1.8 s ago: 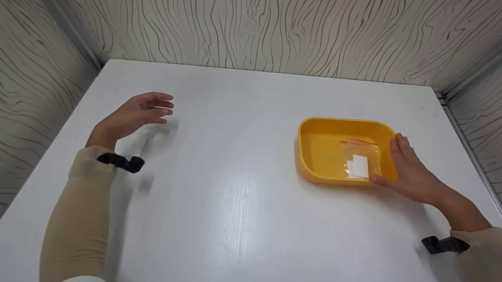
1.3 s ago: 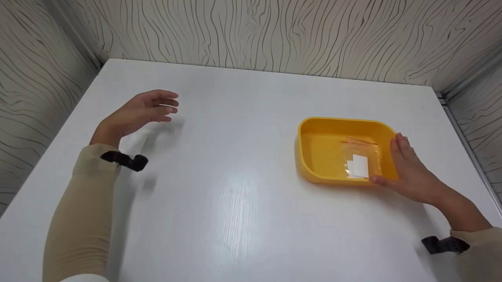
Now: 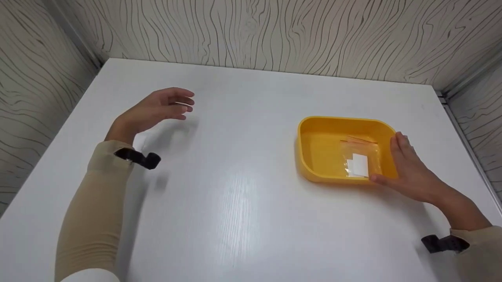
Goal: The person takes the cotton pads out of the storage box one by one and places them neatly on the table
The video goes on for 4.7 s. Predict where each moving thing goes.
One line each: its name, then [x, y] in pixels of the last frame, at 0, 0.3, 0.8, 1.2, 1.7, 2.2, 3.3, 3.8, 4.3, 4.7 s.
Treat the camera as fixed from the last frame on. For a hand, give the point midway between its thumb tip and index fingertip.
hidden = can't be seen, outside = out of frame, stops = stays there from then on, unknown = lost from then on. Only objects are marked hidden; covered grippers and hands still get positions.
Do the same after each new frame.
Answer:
left hand: [197, 110] [200, 111] [205, 111] [211, 111] [219, 110] [230, 110] [250, 107] [260, 108] [267, 108] [276, 109]

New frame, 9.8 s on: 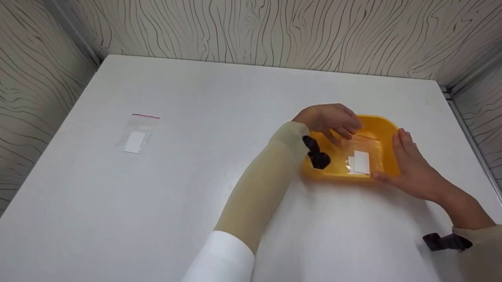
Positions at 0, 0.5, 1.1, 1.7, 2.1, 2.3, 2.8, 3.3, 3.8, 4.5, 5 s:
left hand: [367, 136] [363, 138] [360, 140] [364, 141] [365, 141] [366, 142] [369, 144] [372, 147] [373, 152] stops

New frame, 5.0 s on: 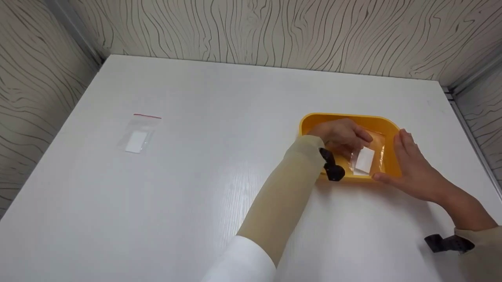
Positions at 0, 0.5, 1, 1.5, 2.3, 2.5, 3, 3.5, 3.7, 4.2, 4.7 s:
cotton pad in clear zip bag: [367, 153] [369, 153] [369, 152] [370, 150] [371, 148] [371, 147] [367, 146] [364, 143] [363, 141] [358, 138] [353, 135]
left hand: [373, 154] [375, 151] [373, 151] [375, 148] [378, 146] [375, 145] [372, 144] [369, 141] [367, 140] [361, 137] [356, 133]

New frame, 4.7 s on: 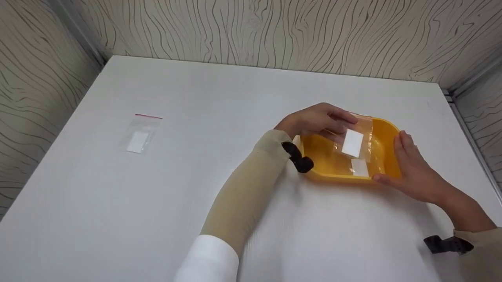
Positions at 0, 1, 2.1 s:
cotton pad in clear zip bag: [354, 136] [340, 131] hidden
left hand: [356, 134] [343, 129] unknown

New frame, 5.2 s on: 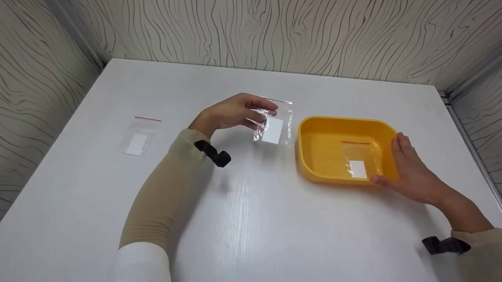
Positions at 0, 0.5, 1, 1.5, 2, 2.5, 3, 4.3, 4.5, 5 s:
cotton pad in clear zip bag: [274, 124] [266, 123] [253, 124] [240, 125] [233, 126] [223, 129] [215, 130] [202, 136] [200, 136] [193, 139]
left hand: [277, 122] [269, 123] [257, 124] [243, 125] [236, 127] [226, 129] [218, 129] [205, 133] [203, 134] [196, 136]

